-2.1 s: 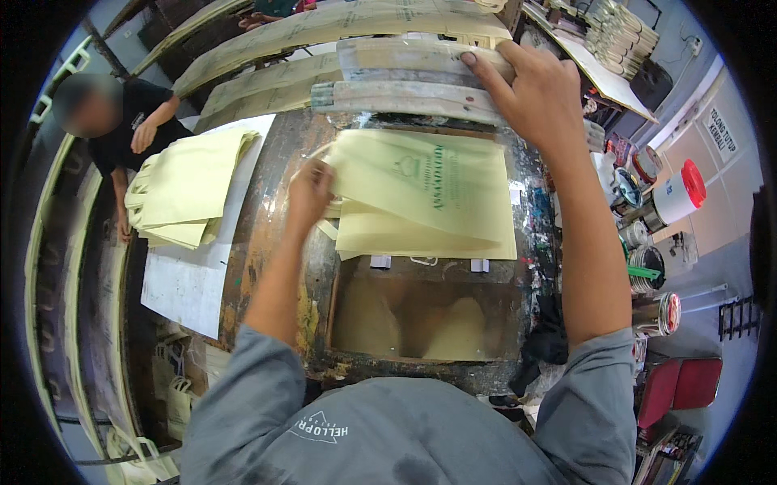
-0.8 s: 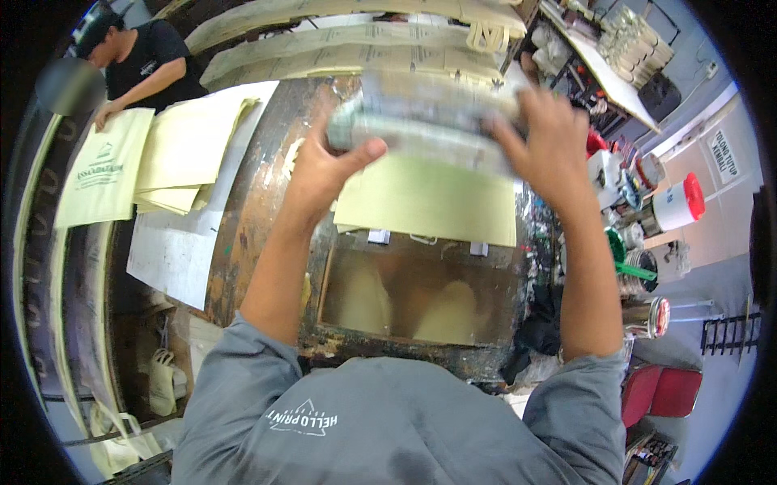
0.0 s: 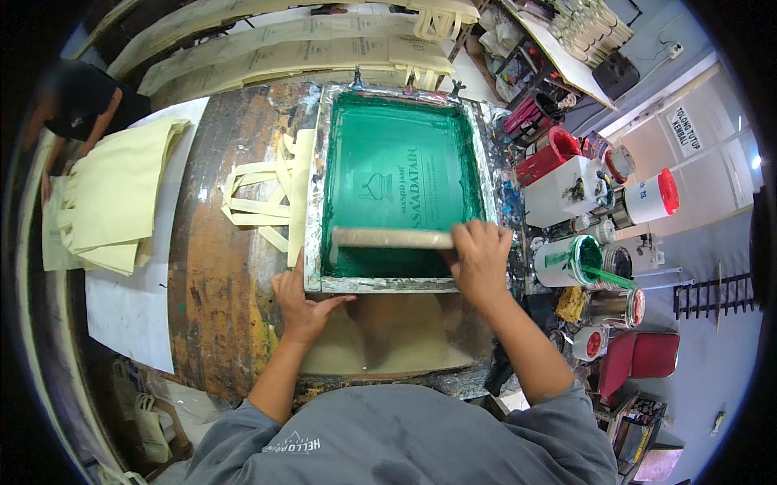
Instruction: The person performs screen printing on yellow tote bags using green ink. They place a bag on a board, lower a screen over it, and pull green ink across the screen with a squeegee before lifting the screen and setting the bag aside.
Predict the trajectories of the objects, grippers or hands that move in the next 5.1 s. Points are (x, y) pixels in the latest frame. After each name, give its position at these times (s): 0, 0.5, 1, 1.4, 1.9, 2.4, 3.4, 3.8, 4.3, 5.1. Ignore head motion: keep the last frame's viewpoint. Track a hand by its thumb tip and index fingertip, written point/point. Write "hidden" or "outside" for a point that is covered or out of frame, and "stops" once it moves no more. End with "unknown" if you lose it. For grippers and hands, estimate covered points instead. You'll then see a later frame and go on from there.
screen printing frame with green ink: (401, 186) (401, 186) (406, 190) (406, 190) (406, 190) (404, 190) (413, 107) (415, 91) (436, 97) (400, 187)
wooden squeegee: (403, 240) (396, 135) (393, 106) (406, 114) (404, 235) (395, 256) (438, 62) (427, 47) (419, 150) (410, 242)
yellow tote bag: (300, 196) (300, 196) (300, 196) (300, 196) (300, 196) (300, 196) (364, 177) (188, 188) (181, 211) (181, 211)
yellow tote bag: hidden hidden hidden hidden hidden hidden (387, 267) (387, 267) (382, 207) (301, 214)
left hand: (352, 300)/(303, 246) (352, 303)/(301, 248) (359, 222)/(315, 154) (413, 120)/(377, 102) (413, 241)/(372, 225) (343, 298)/(302, 247) (237, 146)/(230, 147) (145, 194)/(126, 176) (454, 307)/(440, 248) (355, 294)/(304, 242)
right hand: (448, 252)/(455, 232) (433, 145)/(434, 120) (429, 119)/(429, 91) (436, 139)/(439, 112) (445, 249)/(445, 224) (425, 283)/(446, 255) (488, 86)/(523, 91) (486, 52)/(529, 97) (494, 33)/(523, 94) (456, 265)/(467, 241)

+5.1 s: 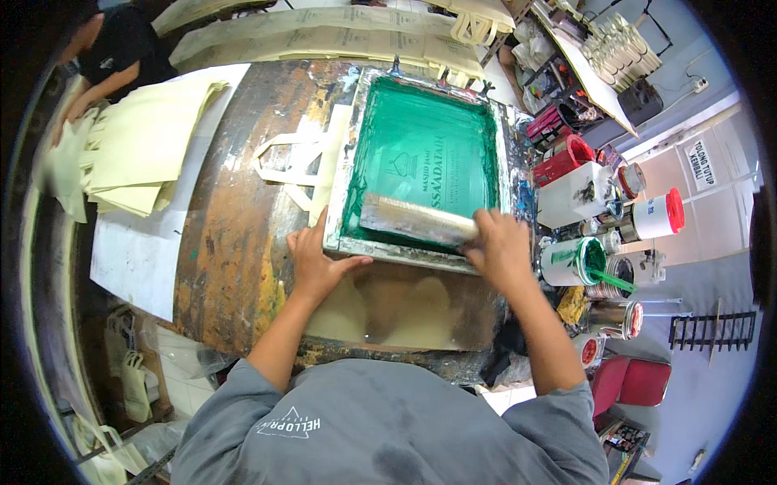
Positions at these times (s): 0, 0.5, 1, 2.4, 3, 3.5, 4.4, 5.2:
screen printing frame with green ink: (425, 167) (424, 171) (426, 167) (435, 156) (442, 81) (452, 66) (440, 78) (445, 68)
wooden squeegee: (427, 219) (423, 140) (427, 107) (421, 212) (456, 48) (471, 38) (483, 42) (471, 39)
yellow tote bag: (330, 164) (330, 164) (330, 164) (330, 164) (416, 154) (231, 100) (64, 143) (64, 143)
stack of yellow tote bags: hidden hidden hidden hidden hidden hidden (148, 135) (157, 120)
left hand: (367, 263)/(327, 206) (366, 271)/(326, 210) (415, 149)/(390, 87) (359, 237)/(329, 187) (335, 179)/(319, 172) (154, 88)/(147, 85) (176, 179)/(165, 161) (193, 139)/(191, 126)
right hand: (468, 248)/(481, 225) (459, 165)/(466, 147) (464, 128)/(465, 101) (448, 236)/(484, 221) (518, 65)/(550, 88) (539, 55)/(560, 66) (553, 60)/(564, 74) (538, 52)/(556, 68)

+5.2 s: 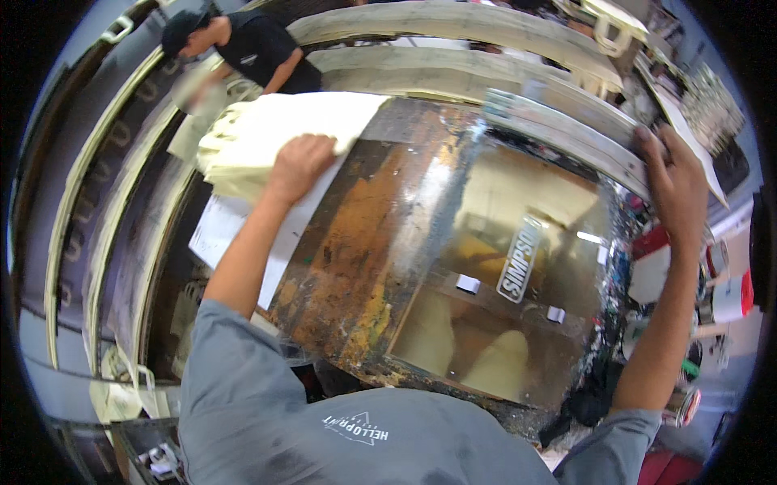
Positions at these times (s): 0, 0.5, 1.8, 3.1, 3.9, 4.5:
screen printing frame with green ink: (568, 139) (581, 167) (603, 172) (608, 152) (618, 168) (582, 156)
wooden squeegee: (589, 112) (594, 136) (607, 134) (607, 115) (616, 131) hidden
stack of yellow tote bags: (297, 131) (492, 210) (515, 236) (518, 247) (519, 243) (518, 234)
left hand: (331, 157)/(331, 144) (537, 273)/(540, 263) (514, 205)/(532, 165) (571, 210)/(585, 187) (578, 210)/(595, 189) (537, 351)/(547, 294)
right hand: (643, 130)/(658, 144) (624, 148)/(649, 164) (636, 131)/(653, 171) (629, 123)/(652, 144) (642, 128)/(658, 164) (628, 120)/(646, 154)

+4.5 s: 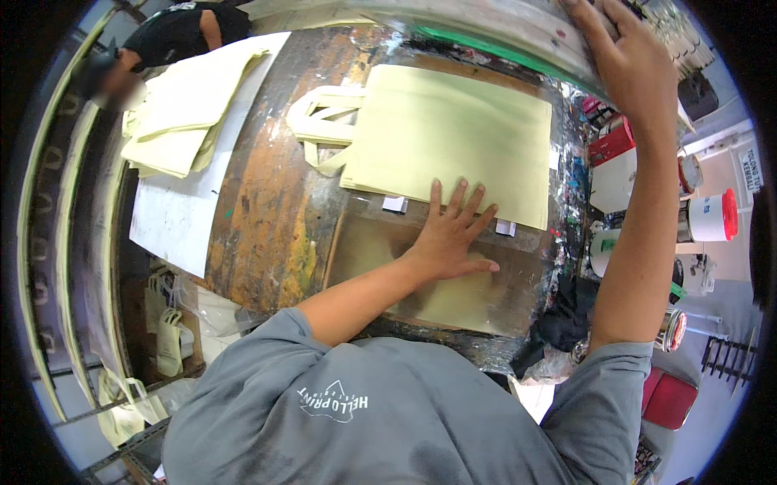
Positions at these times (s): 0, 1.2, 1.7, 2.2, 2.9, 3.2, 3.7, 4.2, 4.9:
screen printing frame with green ink: (498, 30) (480, 44) (506, 33) (505, 18) (475, 124) (471, 131) (470, 138) stops
wooden squeegee: hidden (503, 9) outside outside (470, 136) (455, 191) (465, 103) (472, 58) (481, 75)
stack of yellow tote bags: (449, 143) (465, 148) (464, 146) (458, 143) (369, 118) stops
left hand: (492, 271)/(493, 206) (464, 179)/(448, 137) (480, 218)/(480, 205) (482, 222)/(489, 198) (403, 209)/(367, 150) (401, 228)/(361, 168) (398, 237)/(360, 175) (421, 145)/(380, 68) (481, 80)/(439, 62)
right hand: outside/(588, 28) (544, 26)/(585, 40) outside/(595, 46) outside/(588, 26) (514, 173)/(535, 141) (499, 226)/(515, 198) (501, 131)/(512, 113) (504, 83)/(512, 57) (498, 98)/(511, 76)

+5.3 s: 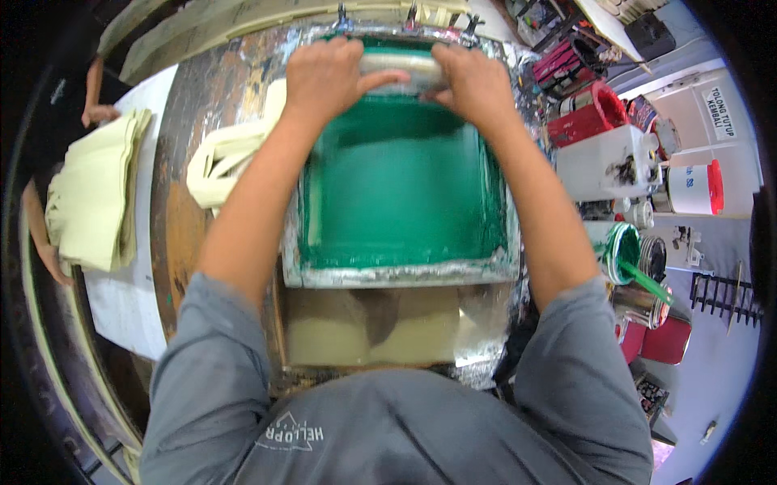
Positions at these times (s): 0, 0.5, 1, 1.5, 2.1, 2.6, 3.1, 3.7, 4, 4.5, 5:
screen printing frame with green ink: (401, 164) (401, 164) (401, 164) (400, 150) (396, 99) (389, 57) (430, 14) (437, 58) (403, 142) stops
wooden squeegee: (395, 70) (400, 145) (403, 197) (392, 253) (401, 11) outside outside outside (387, 167) (398, 175) (383, 152)
yellow tote bag: hidden hidden hidden hidden (443, 272) (404, 244) (152, 189) hidden hidden hidden hidden
left hand: (403, 85)/(345, 71) (406, 161)/(344, 137) (408, 214)/(347, 187) (322, 285)/(278, 234) (300, 206)/(252, 193) (247, 151)/(240, 154) (77, 194)/(54, 203) (359, 191)/(273, 114) (328, 258)/(270, 196) (347, 271)/(280, 222) (343, 279)/(285, 227)
right hand: (430, 96)/(439, 65) (442, 163)/(449, 133) (440, 213)/(451, 184) (440, 277)/(453, 249) (501, 36)/(574, 36) outside outside outside/(575, 45) (461, 195)/(473, 141) (443, 205)/(461, 166) (427, 177)/(440, 152)

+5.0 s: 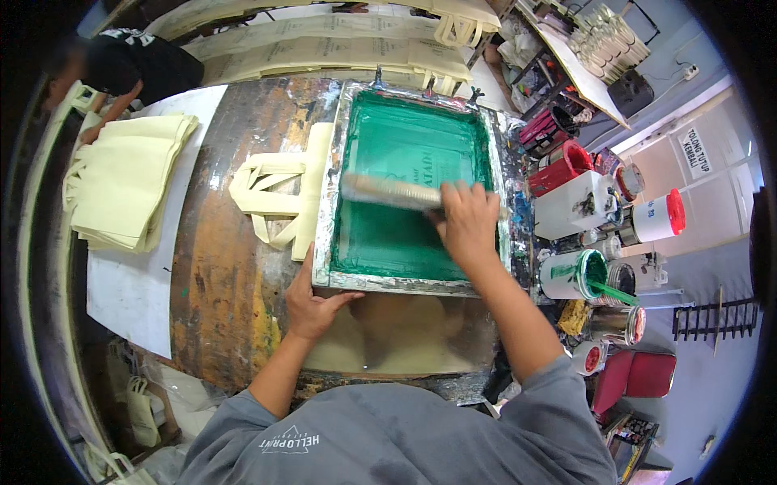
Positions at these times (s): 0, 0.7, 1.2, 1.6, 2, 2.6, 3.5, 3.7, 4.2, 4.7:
screen printing frame with green ink: (413, 188) (415, 198) (415, 198) (415, 198) (415, 198) (426, 175) (454, 110) (445, 89) (420, 74) (442, 86)
wooden squeegee: (401, 193) (401, 96) (410, 116) (409, 168) (408, 227) (410, 213) (464, 58) (455, 45) (461, 44) (450, 36)
yellow tote bag: hidden hidden hidden hidden hidden hidden (320, 160) (213, 152) (185, 134) (185, 134)
yellow tote bag: hidden hidden hidden hidden hidden hidden (305, 228) (196, 229) (216, 207) (244, 189)
left hand: (357, 294)/(314, 243) (367, 181)/(344, 129) (412, 117)/(377, 108) (410, 168)/(371, 158) (406, 242)/(376, 217) (336, 244)/(289, 203) (197, 128)/(194, 131) (114, 165)/(114, 167) (223, 261)/(229, 235) (261, 211)/(281, 188)
right hand: (433, 216)/(445, 195) (428, 119)/(437, 94) (428, 134)/(440, 109) (429, 187)/(442, 161) (430, 253)/(440, 230) (435, 240)/(476, 212) (488, 47)/(530, 92) (490, 31)/(527, 76) (496, 34)/(528, 78) (487, 36)/(526, 77)

